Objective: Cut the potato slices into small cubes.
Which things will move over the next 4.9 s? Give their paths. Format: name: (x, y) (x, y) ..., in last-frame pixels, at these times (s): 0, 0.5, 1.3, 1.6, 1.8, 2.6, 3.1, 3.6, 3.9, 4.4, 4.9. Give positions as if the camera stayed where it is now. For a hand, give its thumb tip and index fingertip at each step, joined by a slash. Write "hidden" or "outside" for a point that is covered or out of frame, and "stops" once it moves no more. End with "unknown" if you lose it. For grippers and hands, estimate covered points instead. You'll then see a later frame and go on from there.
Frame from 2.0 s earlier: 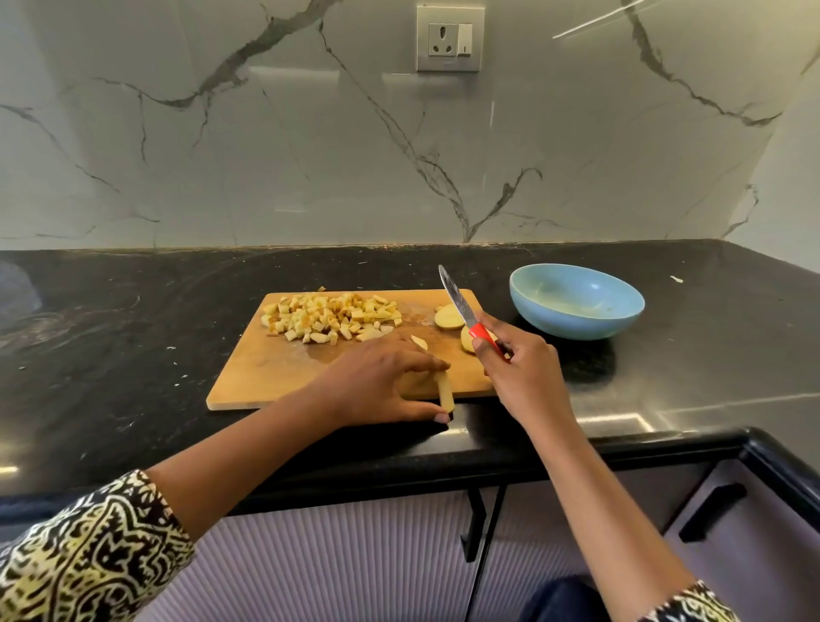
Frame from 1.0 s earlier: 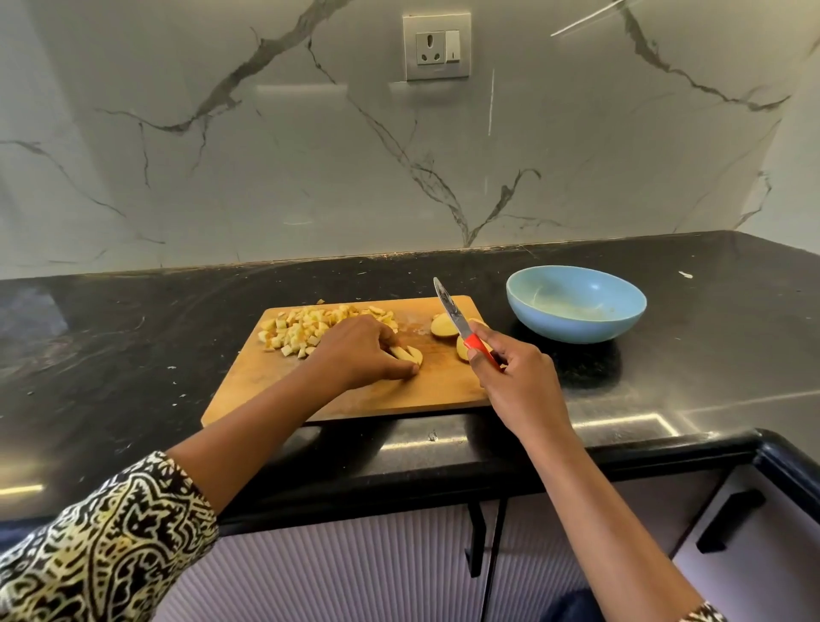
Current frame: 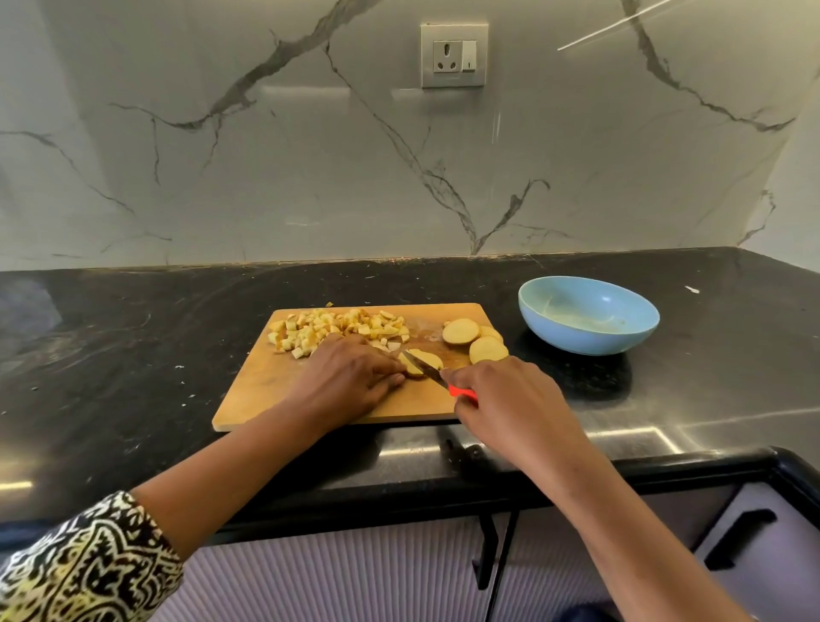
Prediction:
red-handled knife: (448, 386) (456, 399) (502, 367) (499, 349) (503, 347) (500, 391) (439, 373) (462, 378) (467, 375) (461, 380) (431, 366)
left hand: (403, 375)/(407, 359) (405, 372)/(411, 354) (422, 375)/(413, 332) (423, 374)/(420, 331) (419, 382)/(451, 348) (434, 383)/(427, 342) (410, 377)/(412, 357) (402, 372)/(406, 349) (408, 369)/(410, 346) (414, 365)/(410, 341) (413, 364)/(408, 342)
right hand: (451, 378)/(425, 348) (458, 400)/(431, 371) (505, 372)/(484, 342) (499, 353)/(500, 318) (501, 351)/(502, 319) (496, 390)/(487, 375) (439, 393)/(434, 390) (460, 380)/(445, 348) (464, 376)/(451, 350) (459, 375)/(443, 355) (432, 375)/(424, 364)

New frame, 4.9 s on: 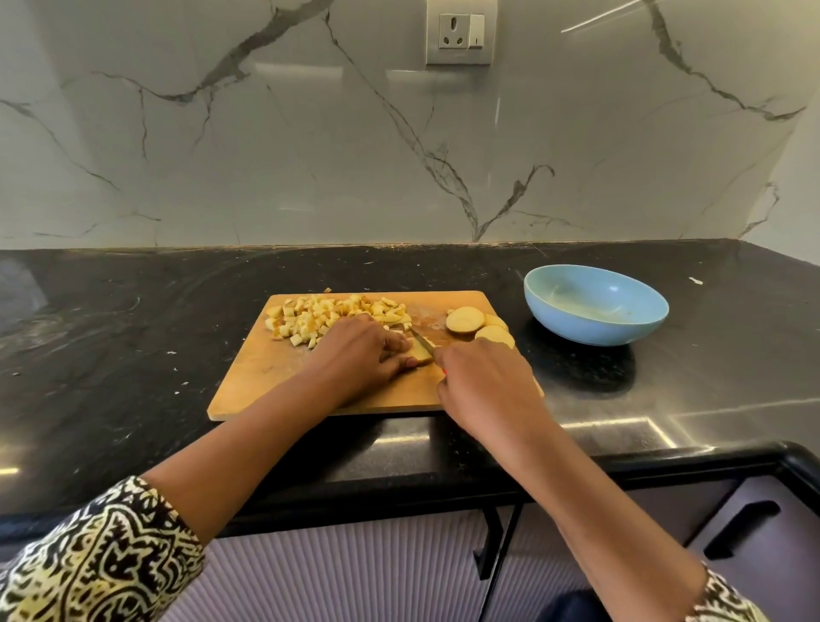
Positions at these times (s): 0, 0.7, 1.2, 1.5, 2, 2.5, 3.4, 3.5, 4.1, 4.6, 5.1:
red-handled knife: (437, 355) (446, 360) (450, 374) (430, 363) (442, 379) (446, 402) (443, 400) (463, 370) (493, 331) (470, 336) (557, 307)
potato slice cut into strips: (418, 351) (421, 351) (422, 354) (421, 354) (417, 354) (420, 353) (419, 354) (418, 353) (399, 324) (381, 337) hidden
left hand: (417, 353)/(411, 330) (418, 356)/(410, 333) (415, 354)/(405, 333) (415, 353)/(405, 332) (408, 352)/(395, 331) (409, 351)/(396, 335) (404, 352)/(391, 340) (398, 347)/(390, 330) (415, 323)/(419, 318) (402, 321)/(395, 311) (471, 349)/(466, 328)
right hand: (437, 365)/(428, 353) (443, 359)/(437, 342) (454, 371)/(433, 351) (436, 374)/(424, 352) (441, 375)/(422, 344) (441, 403)/(422, 368) (445, 399)/(426, 365) (463, 374)/(446, 336) (493, 330)/(491, 304) (487, 367)/(475, 329) (540, 333)/(547, 313)

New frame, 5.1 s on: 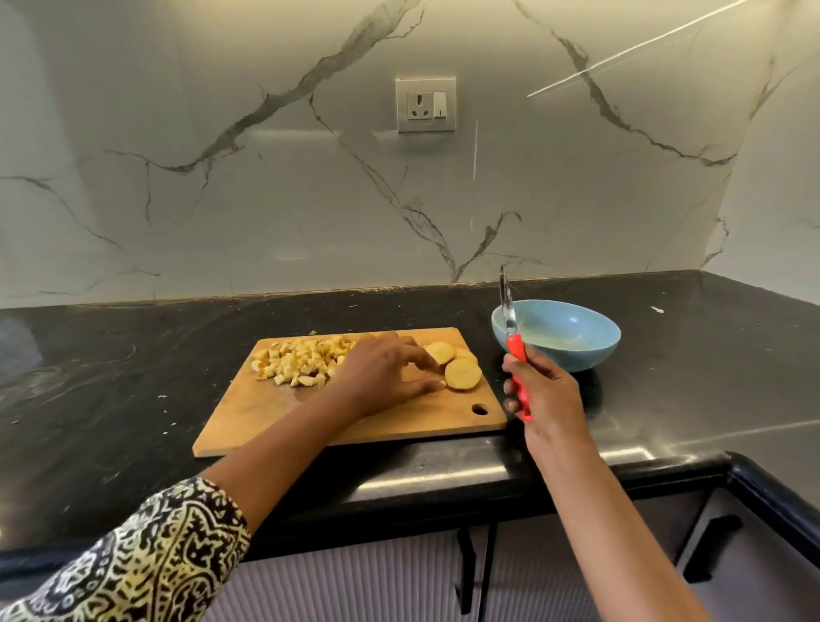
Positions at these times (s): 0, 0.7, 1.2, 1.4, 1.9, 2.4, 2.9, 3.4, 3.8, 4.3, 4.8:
red-handled knife: (514, 337) (506, 340) (520, 337) (516, 335) (514, 336) (516, 337) (515, 337) (513, 338) (511, 338) (503, 340) (458, 384)
large round potato slice: (463, 373) (463, 373) (455, 347) (451, 332) (448, 358) (448, 363) (456, 377) stops
small potato piece: hidden hidden hidden hidden hidden hidden (421, 331) (421, 334) (403, 327) (408, 326) (387, 383)
left hand: (439, 379)/(436, 361) (379, 351)/(390, 340) (473, 356)/(464, 331) (466, 343)/(455, 320) (461, 371)/(459, 336) (462, 353)/(450, 317) (415, 318)/(422, 301) (414, 332)/(422, 331) (400, 328)/(408, 320) (404, 335)/(413, 319) (385, 377)/(390, 366)
right hand: (500, 361)/(506, 343) (496, 362)/(496, 349) (512, 360)/(509, 348) (508, 357)/(505, 346) (507, 359)/(504, 347) (508, 360)/(508, 350) (508, 359)/(505, 347) (507, 361)/(502, 349) (506, 359)/(503, 350) (500, 365)/(494, 352) (468, 398)/(456, 361)

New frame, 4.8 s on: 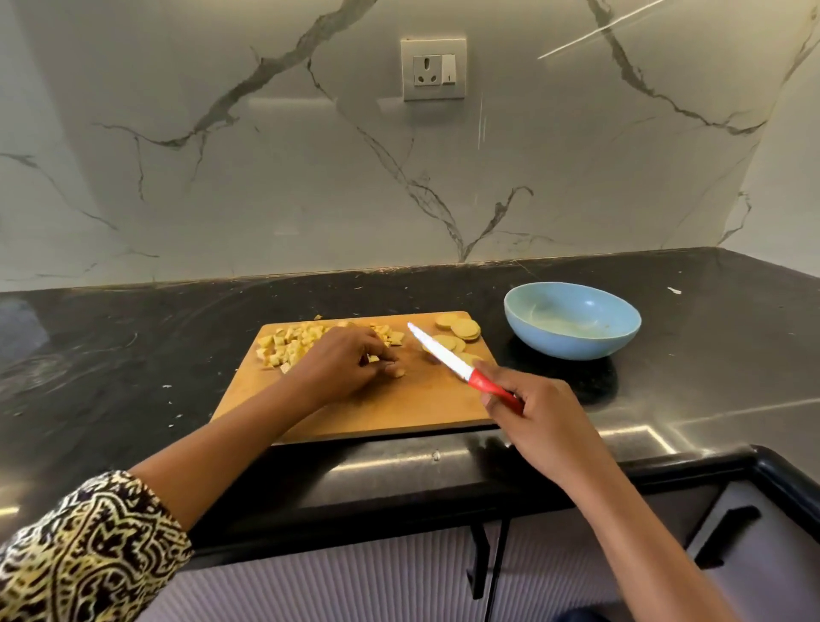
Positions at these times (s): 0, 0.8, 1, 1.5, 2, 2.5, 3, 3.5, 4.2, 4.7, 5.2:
red-handled knife: (473, 376) (436, 383) (445, 396) (466, 391) (458, 385) (444, 388) (434, 395) (426, 403) (493, 344) (511, 346) (503, 346)
large round potato slice: (471, 362) (471, 362) (471, 362) (471, 362) (471, 362) (471, 362) (471, 362) (471, 362) (471, 362) (471, 368) (425, 375)
left hand: (394, 366)/(399, 354) (392, 381)/(402, 377) (392, 381)/(400, 378) (393, 371)/(396, 360) (396, 369)/(395, 363) (403, 364)/(397, 353) (402, 364)/(398, 356) (402, 362)/(397, 353) (388, 344)/(393, 334) (488, 378)/(485, 348) (445, 394)/(450, 356)
right hand: (482, 391)/(470, 352) (441, 379)/(417, 363) (449, 394)/(418, 363) (468, 390)/(443, 357) (459, 382)/(437, 354) (443, 380)/(426, 352) (430, 389)/(420, 348) (431, 415)/(416, 372) (492, 350)/(493, 322) (511, 347)/(511, 328) (504, 354)/(504, 327)

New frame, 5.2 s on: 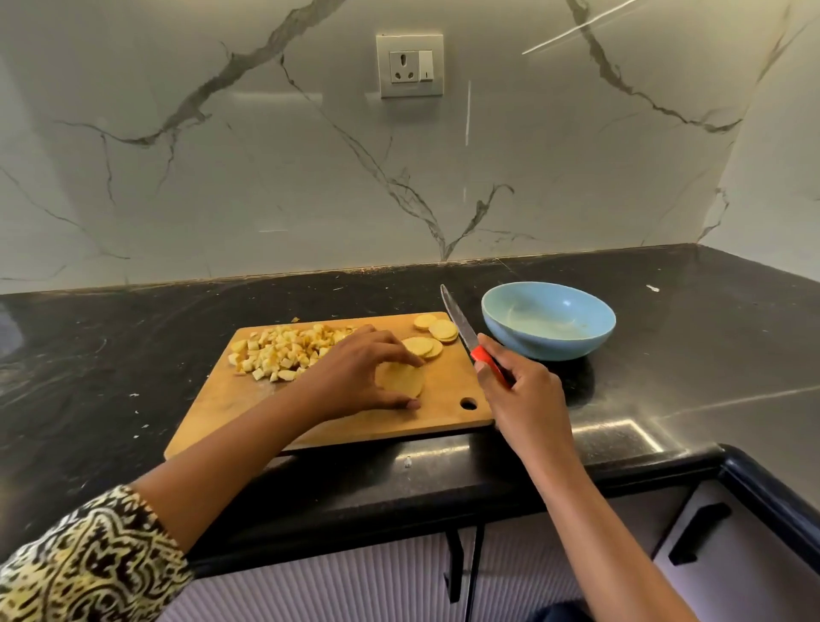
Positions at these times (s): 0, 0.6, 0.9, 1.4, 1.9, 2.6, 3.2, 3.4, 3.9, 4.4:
red-handled knife: (477, 350) (434, 393) (426, 374) (415, 379) (453, 407) (421, 388) (451, 423) (447, 404) (397, 387) (433, 425)
large round potato slice: (400, 380) (386, 378) stops
left hand: (419, 399)/(425, 359) (381, 392)/(385, 372) (381, 392)/(385, 371) (383, 391)/(383, 371) (381, 392)/(382, 371) (379, 392)/(380, 379) (379, 394)/(379, 382) (371, 394)/(374, 381) (371, 397)/(380, 386) (370, 402)/(380, 386)
right hand: (477, 358)/(478, 330) (437, 387)/(416, 360) (426, 371)/(408, 355) (413, 376)/(395, 359) (451, 399)/(424, 381) (416, 381)/(396, 363) (450, 409)/(415, 379) (448, 393)/(420, 367) (397, 387)/(384, 373) (430, 413)/(400, 376)

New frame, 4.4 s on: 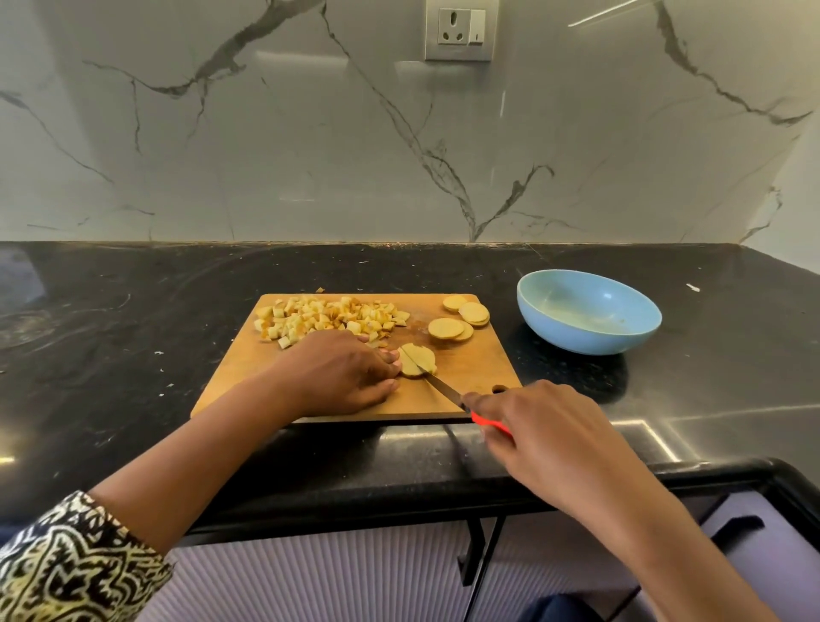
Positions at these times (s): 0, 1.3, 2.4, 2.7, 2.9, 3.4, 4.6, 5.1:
red-handled knife: (470, 410) (489, 414) (477, 395) (473, 391) (462, 397) (464, 395) (448, 389) (443, 406)
left hand: (401, 381)/(409, 365) (391, 369)/(405, 353) (424, 376)/(411, 330) (405, 366)/(403, 340) (406, 366)/(404, 340) (414, 364)/(411, 334) (406, 362)/(397, 337) (407, 360)/(399, 337)
right hand: (468, 399)/(438, 357) (496, 411)/(462, 385) (476, 384)/(461, 353) (474, 378)/(458, 342) (464, 383)/(444, 347) (464, 382)/(449, 344) (445, 381)/(426, 345) (443, 401)/(424, 358)

